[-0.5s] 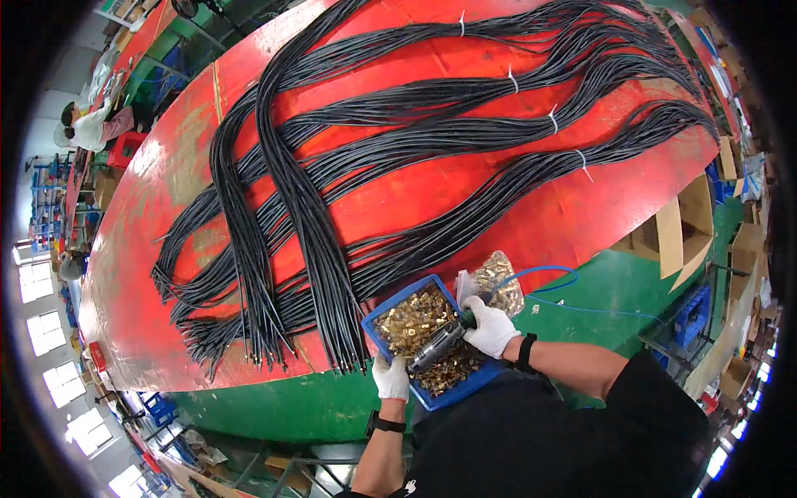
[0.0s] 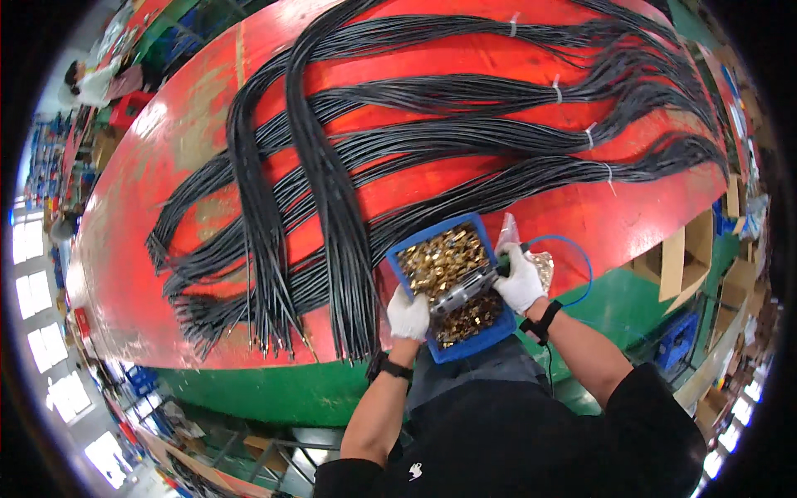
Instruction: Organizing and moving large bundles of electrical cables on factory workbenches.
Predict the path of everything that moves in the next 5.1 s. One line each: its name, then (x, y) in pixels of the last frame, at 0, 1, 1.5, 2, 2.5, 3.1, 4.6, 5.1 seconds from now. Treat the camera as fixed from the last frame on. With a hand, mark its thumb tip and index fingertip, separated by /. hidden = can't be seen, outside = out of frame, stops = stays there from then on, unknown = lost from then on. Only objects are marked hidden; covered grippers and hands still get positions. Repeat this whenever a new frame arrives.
clear bag of metal parts: (528, 264) (509, 255) (523, 291) stops
black cable bundle: (245, 162) (245, 162) (245, 162) (273, 173) (278, 174) (269, 182) (275, 191) (275, 191)
black cable bundle: (355, 96) (355, 96) (355, 96) (355, 96) (355, 96) (355, 96) (297, 143) (270, 138)
left hand: (420, 294)/(418, 278) (371, 390)/(369, 390) (376, 420)/(377, 416) (319, 439)/(321, 437) (289, 422)/(292, 420) (194, 371)/(195, 368) (179, 231)/(175, 218) (144, 205)/(143, 192)
right hand: (497, 273)/(501, 251) (505, 285)/(513, 247) (375, 355)/(371, 323) (256, 277)/(297, 256) (293, 283)/(318, 253) (311, 321)/(332, 289) (220, 350)/(221, 339) (219, 345)/(223, 332)

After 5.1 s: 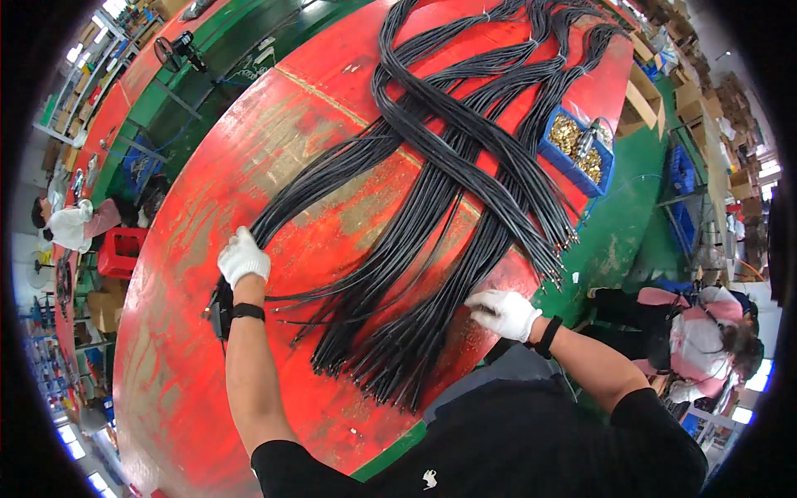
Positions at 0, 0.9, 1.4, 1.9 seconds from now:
black cable bundle: (355, 156) (403, 184) (404, 174) (405, 174)
black cable bundle: (421, 212) (421, 212) (400, 242) (395, 237)
left hand: (252, 253)/(243, 239) (435, 316)/(421, 317) (390, 299)/(380, 285) (355, 307)/(338, 283)
right hand: (476, 317)/(469, 303) (462, 303)/(464, 267) (481, 299)/(482, 260) (499, 285)/(495, 249)

